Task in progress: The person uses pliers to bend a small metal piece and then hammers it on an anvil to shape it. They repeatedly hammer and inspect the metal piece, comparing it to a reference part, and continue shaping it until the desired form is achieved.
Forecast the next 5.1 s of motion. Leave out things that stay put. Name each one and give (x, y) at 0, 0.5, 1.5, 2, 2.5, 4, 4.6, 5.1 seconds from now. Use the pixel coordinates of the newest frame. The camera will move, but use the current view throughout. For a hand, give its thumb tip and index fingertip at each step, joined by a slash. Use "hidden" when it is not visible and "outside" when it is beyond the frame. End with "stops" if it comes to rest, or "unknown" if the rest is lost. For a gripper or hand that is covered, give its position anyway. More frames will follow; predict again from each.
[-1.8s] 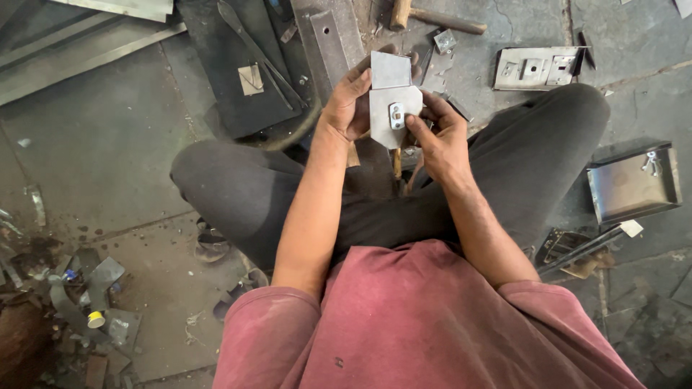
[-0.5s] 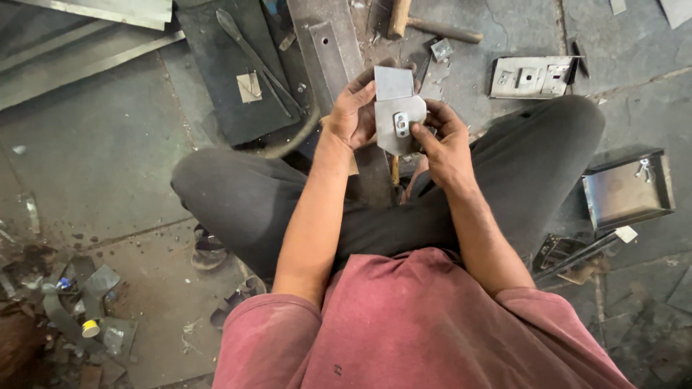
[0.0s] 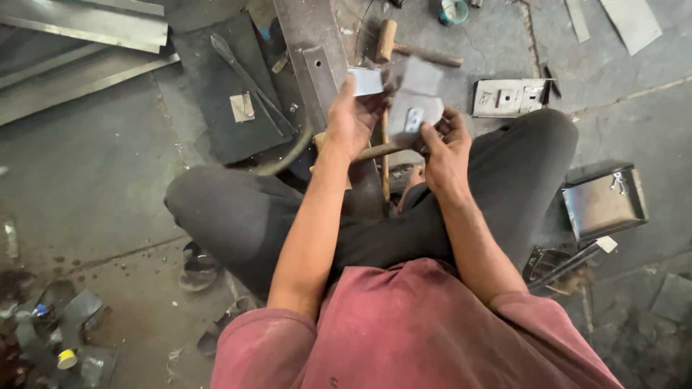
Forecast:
sheet-metal latch plate assembly: (416, 103) (401, 80) (402, 23) (393, 28) (387, 22) outside stops
small square metal piece: (365, 81) (386, 95) (391, 8) (384, 11) (382, 5) outside (281, 46) (273, 71)
large wooden mallet: (346, 156) (346, 156) (346, 156) (346, 156) (346, 156) (346, 156) (360, 128) (369, 113)
left hand: (352, 78)/(374, 74) (388, 97)/(369, 66) (394, 6)/outside (386, 9)/outside (385, 3)/outside outside (281, 55)/(267, 61) (279, 76)/(263, 76)
right hand: (423, 126)/(430, 109) (425, 108)/(427, 77) outside outside outside (404, 17)/(399, 10) (415, 103)/(416, 94) (380, 65)/(393, 77)

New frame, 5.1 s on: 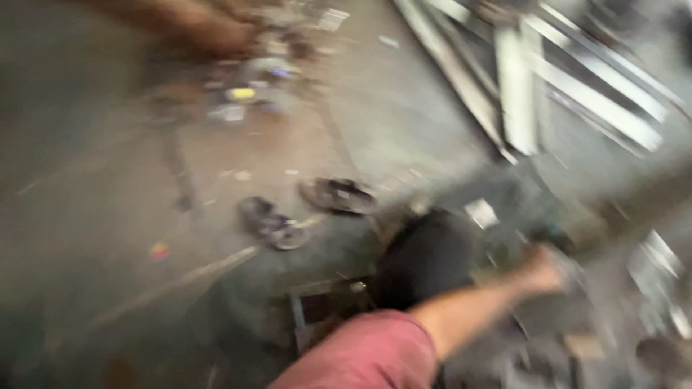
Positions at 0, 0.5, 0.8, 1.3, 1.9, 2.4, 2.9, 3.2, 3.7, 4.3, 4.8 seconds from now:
small square metal piece: (567, 271) (544, 328) (536, 328) (548, 326) (556, 334) (566, 338) (567, 340) (570, 340) (572, 342) (567, 340) (564, 339)
large wooden mallet: (575, 383) outside (594, 360) outside outside outside (656, 384) (656, 386) outside outside outside
left hand: (565, 278)/(556, 260) (546, 331)/(550, 313) (542, 328)/(547, 310) (553, 329)/(554, 311) (566, 330)/(569, 318) (553, 344)/(576, 329) (553, 349)/(587, 334) (555, 349)/(588, 335) (558, 354)/(595, 339) (553, 351)/(582, 336) (552, 350)/(576, 332)
right hand: (611, 379)/outside outside (538, 387)/outside outside outside (567, 386)/outside (572, 358)/(583, 368) (569, 359)/(580, 371) (576, 359)/(585, 372) (575, 372)/(580, 380) outside

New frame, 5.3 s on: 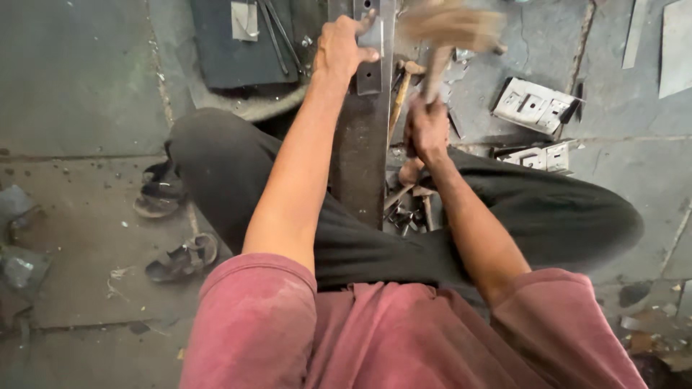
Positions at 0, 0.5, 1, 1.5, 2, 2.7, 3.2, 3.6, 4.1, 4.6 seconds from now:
small square metal piece: (371, 36) (369, 35) (368, 35) (366, 35) (366, 35) (371, 64) (367, 24) stops
large wooden mallet: (446, 41) (450, 55) (421, 52) (425, 43) (443, 54) (462, 49) (466, 55) (462, 54) (451, 50) (437, 47)
flat steel bar with two holes: (369, 43) (369, 43) (369, 43) (369, 43) (369, 43) (367, 63) stops
left hand: (376, 55)/(369, 18) (375, 54)/(369, 17) (373, 53)/(367, 17) (371, 56)/(367, 14) (370, 55)/(363, 18) (373, 85)/(375, 39) (363, 15)/outside (370, 19)/(360, 4) stops
right hand: (415, 96)/(418, 103) (414, 104)/(416, 123) (418, 95)/(419, 108) (415, 89)/(419, 105) (417, 103)/(419, 118) (429, 95)/(433, 105) (433, 99)/(437, 108) (430, 101)/(435, 108) (423, 102)/(430, 106) (414, 99)/(420, 100)

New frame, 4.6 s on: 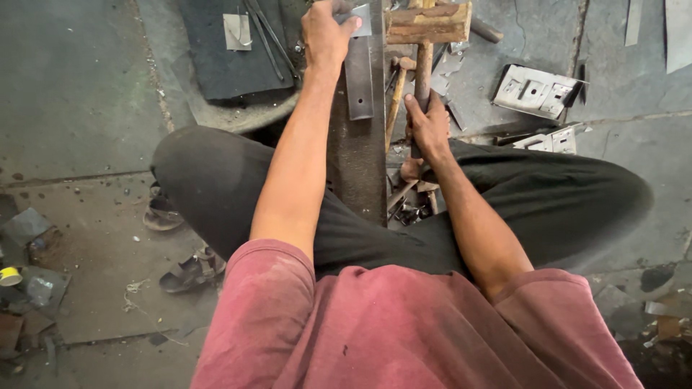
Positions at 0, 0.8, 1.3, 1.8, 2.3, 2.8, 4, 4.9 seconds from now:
small square metal piece: (358, 21) (359, 20) (356, 20) (355, 20) (351, 19) (350, 19) (374, 23) (343, 78)
large wooden mallet: (426, 41) (445, 21) (412, 21) (408, 26) (407, 31) (424, 13) (417, 113) (429, 89)
flat steel bar with two holes: (359, 67) (359, 67) (359, 67) (359, 67) (359, 67) (359, 67) (347, 43) (346, 36)
left hand: (358, 20)/(346, 5) (359, 16)/(345, 1) (358, 16)/(343, 4) (357, 14)/outside (354, 14)/(339, 1) (352, 17)/(337, 4) (372, 27)/(363, 0) (347, 77)/(345, 62)
right hand: (407, 95)/(414, 96) (412, 76)/(415, 83) (406, 70)/(409, 87) (404, 74)/(409, 88) (401, 77)/(407, 91) (406, 65)/(410, 79) (408, 151)/(412, 170) (411, 130)/(418, 136)

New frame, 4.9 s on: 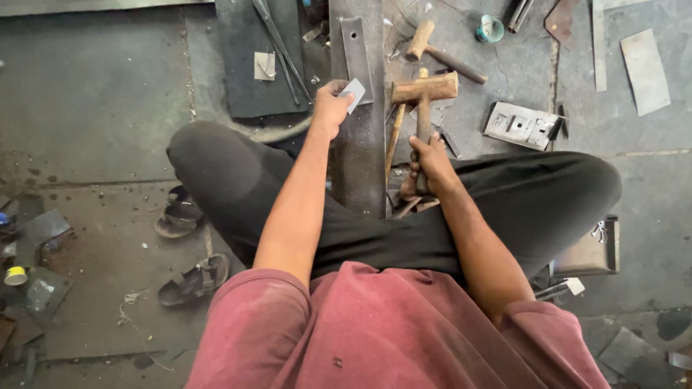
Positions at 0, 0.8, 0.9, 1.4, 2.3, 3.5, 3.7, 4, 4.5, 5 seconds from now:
small square metal piece: (351, 94) (361, 99) (361, 99) (362, 99) (362, 98) (360, 99) (360, 98) (358, 98) (360, 85) (360, 71)
large wooden mallet: (424, 103) (418, 109) (418, 109) (423, 94) (447, 83) (435, 88) (424, 89) (417, 92) (416, 81) (422, 74)
left hand: (355, 92)/(354, 81) (361, 97)/(347, 92) (360, 98)/(347, 91) (362, 98)/(347, 90) (362, 97)/(347, 91) (361, 97)/(345, 88) (360, 97)/(344, 89) (360, 95)/(344, 85) (351, 75)/(348, 64) (350, 69)/(349, 52)
right hand: (409, 137)/(416, 144) (407, 142)/(414, 148) (407, 143)/(413, 148) (411, 141)/(419, 138) (419, 130)/(422, 138) (402, 138)/(409, 145) (397, 140)/(404, 144) (397, 140)/(404, 147) (400, 126)/(407, 132) (405, 120)/(410, 122)

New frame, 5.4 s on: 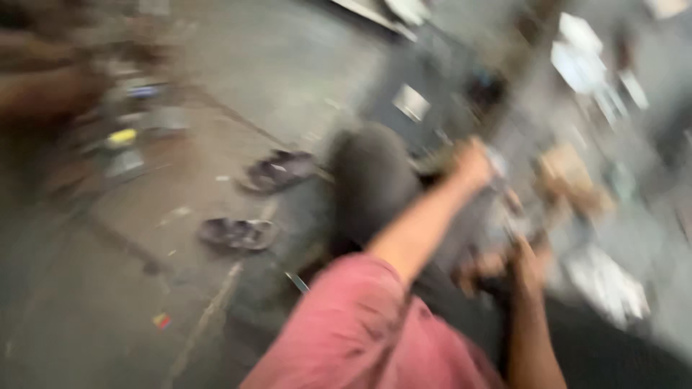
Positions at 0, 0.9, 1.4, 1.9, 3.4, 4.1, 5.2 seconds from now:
large wooden mallet: (564, 192) (546, 206) (543, 199) (555, 200) (554, 200) (527, 192) (521, 191)
left hand: (500, 160)/(482, 142) (491, 169)/(473, 130) (487, 171)/(469, 129) (487, 171)/(466, 133) (491, 169)/(486, 154) (492, 175)/(489, 165) (495, 175)/(493, 165)
right hand: (517, 235)/(528, 230) (509, 240)/(509, 250) (510, 232)/(506, 242) (508, 230)/(506, 240) (506, 234)/(511, 237) (494, 232)/(508, 234) (490, 230)/(503, 234)

